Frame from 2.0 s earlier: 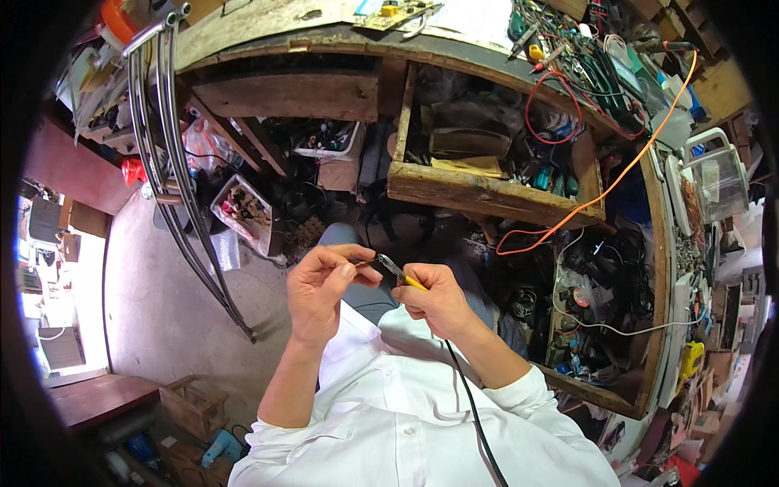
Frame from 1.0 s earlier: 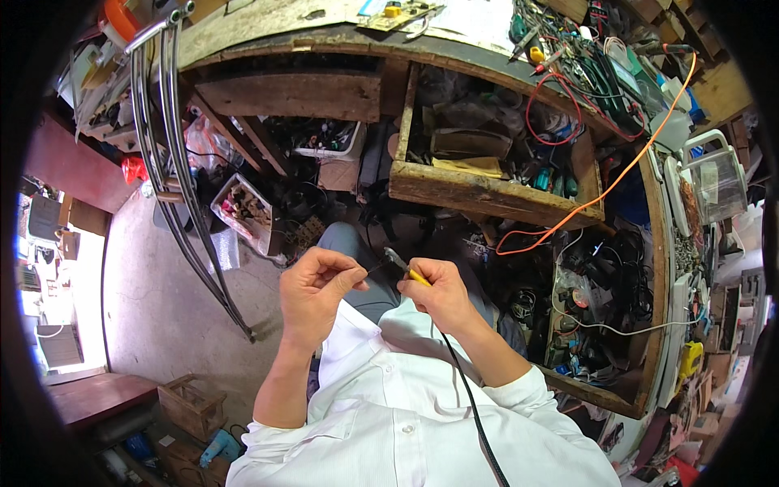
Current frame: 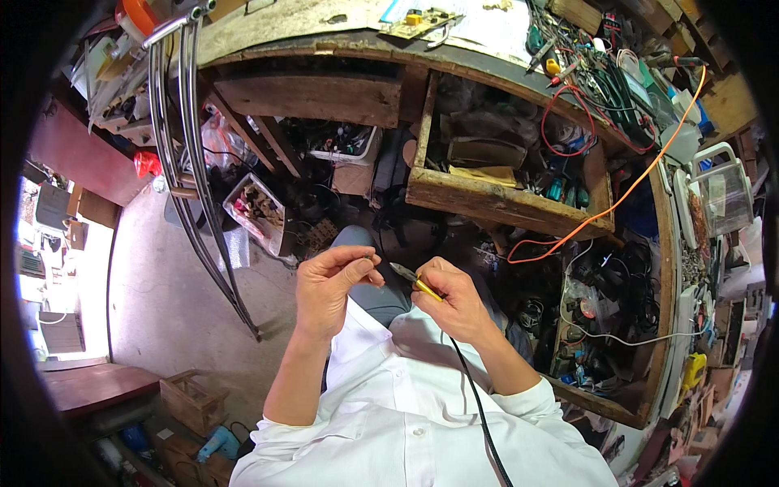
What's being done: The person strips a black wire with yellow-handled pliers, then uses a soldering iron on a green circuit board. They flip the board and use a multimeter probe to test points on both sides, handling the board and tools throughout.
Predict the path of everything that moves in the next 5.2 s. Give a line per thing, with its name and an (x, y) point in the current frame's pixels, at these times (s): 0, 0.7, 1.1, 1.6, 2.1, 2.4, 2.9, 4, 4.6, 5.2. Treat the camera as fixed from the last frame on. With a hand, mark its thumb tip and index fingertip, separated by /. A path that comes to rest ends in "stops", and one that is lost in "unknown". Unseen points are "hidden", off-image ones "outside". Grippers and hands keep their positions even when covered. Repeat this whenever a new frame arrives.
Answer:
yellow-handled cutting pliers: (415, 280) (438, 252) (444, 252) (455, 248) (445, 252) (447, 255) (444, 254) (441, 266) (445, 262) (434, 260)
thin copper-cored wire: (379, 257) (406, 273) (400, 272) (368, 257) (406, 281) (412, 280) (407, 277) (406, 283) (406, 278) (404, 272)
left hand: (365, 261)/(369, 252) (395, 282)/(402, 267) (386, 272)/(387, 267) (304, 241)/(310, 236) (401, 285)/(396, 262) (404, 285)/(404, 277) (395, 283)/(396, 278) (398, 276)/(392, 300) (392, 276)/(383, 299) (377, 255)/(381, 281)
right hand: (416, 296)/(425, 293) (410, 278)/(436, 279) (415, 273)/(443, 277) (423, 273)/(445, 270) (416, 276)/(438, 276) (418, 282)/(430, 273) (414, 278)/(432, 275) (416, 288)/(442, 290) (421, 280)/(441, 281) (411, 280)/(427, 280)

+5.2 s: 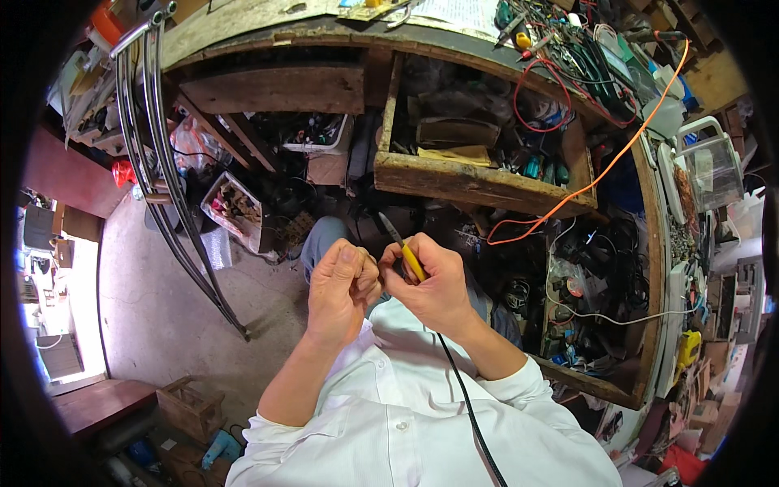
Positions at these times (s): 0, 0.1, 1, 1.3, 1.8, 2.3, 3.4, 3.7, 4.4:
yellow-handled cutting pliers: (404, 248) (400, 252) (434, 228) (421, 233) (503, 122) (478, 24) (482, 31) stops
thin copper-cored wire: (375, 262) (373, 262) (330, 260) (332, 243) (326, 256) (372, 186) (395, 198) (406, 212) (408, 225)
left hand: (346, 246)/(352, 273) (344, 245)/(349, 274) (311, 233)/(323, 257) (313, 231)/(324, 251) (313, 234)/(322, 254) (337, 164)/(379, 175) (382, 194)/(398, 193) (391, 215)/(404, 215) (391, 228)/(399, 215)
right hand: (384, 270)/(400, 269) (383, 268)/(401, 269) (409, 251)/(437, 255) (404, 249)/(419, 256) (496, 136)/(510, 149) (475, 33)/(488, 23) (412, 210)/(414, 194) (419, 213)/(426, 200) (396, 256)/(403, 191)

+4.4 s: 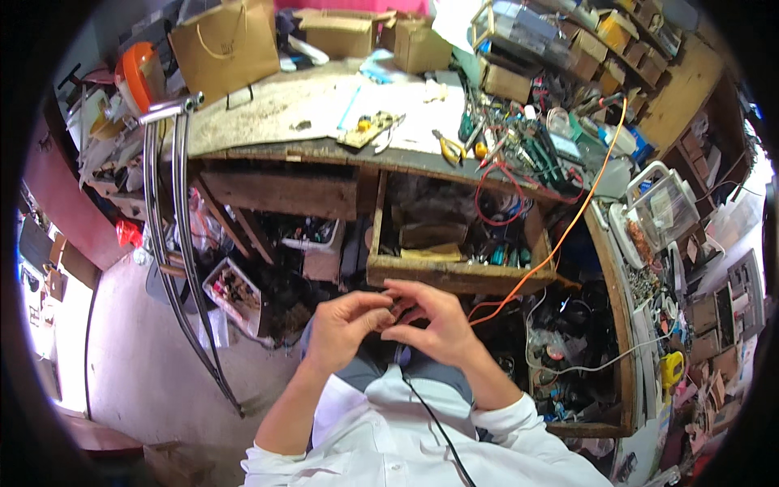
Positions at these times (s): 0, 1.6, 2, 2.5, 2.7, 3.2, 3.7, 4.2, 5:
thin copper-cored wire: (396, 309) (412, 311) (441, 311) (586, 244) (596, 238) (641, 230) hidden hidden hidden
green and beige circuit board: (369, 128) (369, 128) (369, 128) (369, 128) (369, 128) (369, 128) (369, 128) (370, 127) (349, 162)
left hand: (383, 312)/(388, 303) (401, 311)/(404, 313) (427, 299)/(422, 320) (423, 293)/(434, 301) (408, 302)/(416, 307) (365, 311)/(371, 312) (333, 240)/(337, 235) (362, 146)/(332, 137) (329, 199)/(310, 172)
right hand: (387, 333)/(390, 284) (423, 316)/(430, 310) (457, 315)/(466, 309) (599, 253)/(594, 257) (611, 247)/(607, 252) (651, 227)/(654, 227) (627, 206)/(628, 210) (433, 232)/(437, 232) (430, 238)/(434, 238)

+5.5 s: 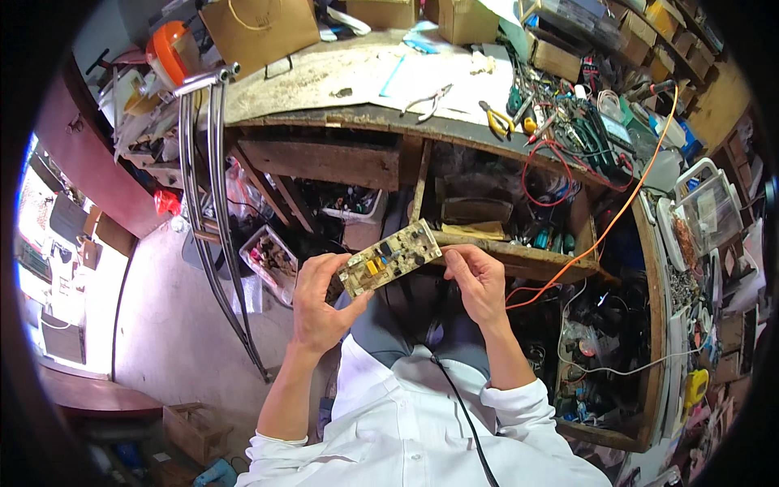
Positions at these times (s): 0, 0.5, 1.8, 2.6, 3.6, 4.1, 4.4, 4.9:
green and beige circuit board: (389, 258) (395, 280) (382, 287) (381, 288) (384, 290) (383, 298) (373, 296) (378, 285)
left hand: (363, 293)/(347, 258) (366, 310)/(349, 266) (355, 313)/(330, 266) (355, 313)/(330, 269) (357, 313)/(340, 270) (368, 319)/(354, 276) (372, 303)/(352, 259) (370, 296)/(355, 258)
right hand: (449, 255)/(444, 255) (446, 279)/(440, 283) (435, 292)/(430, 297) (434, 294)/(429, 299) (429, 303)/(429, 304) (409, 321)/(415, 317) (397, 337)/(404, 328) (403, 341)/(395, 331)

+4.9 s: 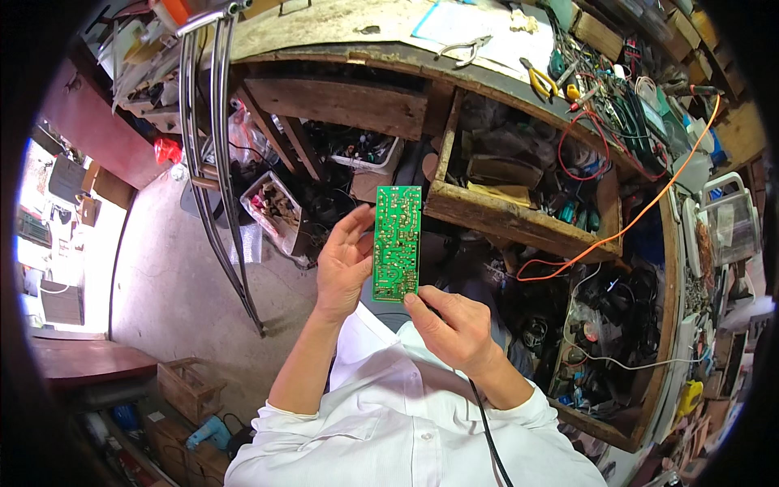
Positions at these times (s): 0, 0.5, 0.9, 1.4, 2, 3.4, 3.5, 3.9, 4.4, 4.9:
green and beige circuit board: (397, 243) (413, 239) (435, 231) (476, 209) (499, 172) (474, 168) (467, 172) (455, 194) stops
soldering iron with orange cord: (693, 89) (693, 89) (693, 89) (693, 89) (693, 89) (648, 167) (617, 203) (519, 265) (506, 262) (501, 262)
left hand: (385, 255)/(371, 210) (393, 248)/(391, 228) (411, 236)/(414, 218) (466, 215)/(460, 195) (490, 175)/(492, 157) (456, 174)/(454, 167) (447, 180)/(444, 173) (438, 200)/(430, 197) stops
right hand: (418, 309)/(413, 298) (426, 303)/(422, 293) (435, 295)/(435, 287) (465, 268)/(475, 260) (617, 148)/(622, 134) (678, 211)/(670, 183) (641, 251)/(632, 215) (532, 285)/(537, 276) (512, 285)/(516, 269) (505, 286)/(509, 270)

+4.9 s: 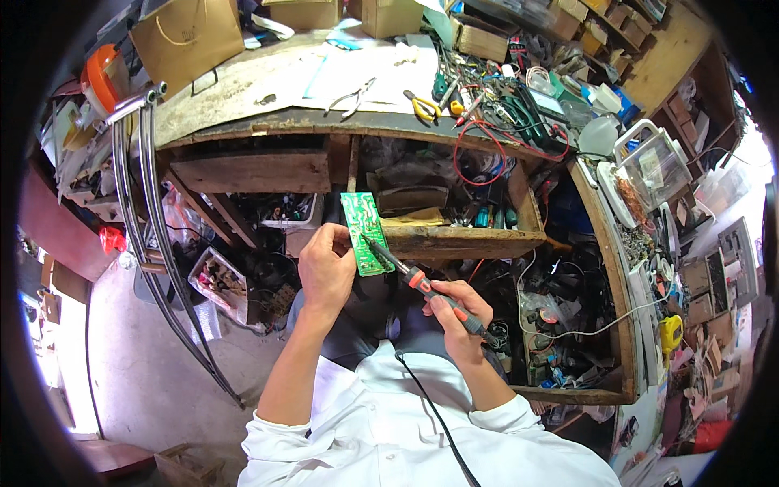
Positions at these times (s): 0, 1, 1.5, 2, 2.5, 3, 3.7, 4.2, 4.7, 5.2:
soldering iron with orange cord: (419, 280) (416, 279) (414, 283) (410, 285) (407, 286) (404, 289) (422, 279) (422, 282) (421, 288) (417, 290)
right hand: (434, 300)/(433, 285) (433, 298)/(434, 284) (430, 305)/(430, 290) (422, 311)/(427, 294) (419, 312)/(426, 296) (417, 316)/(422, 299) (434, 309)/(437, 292) (438, 310)/(438, 291) (437, 317)/(437, 299) (432, 319)/(434, 302)

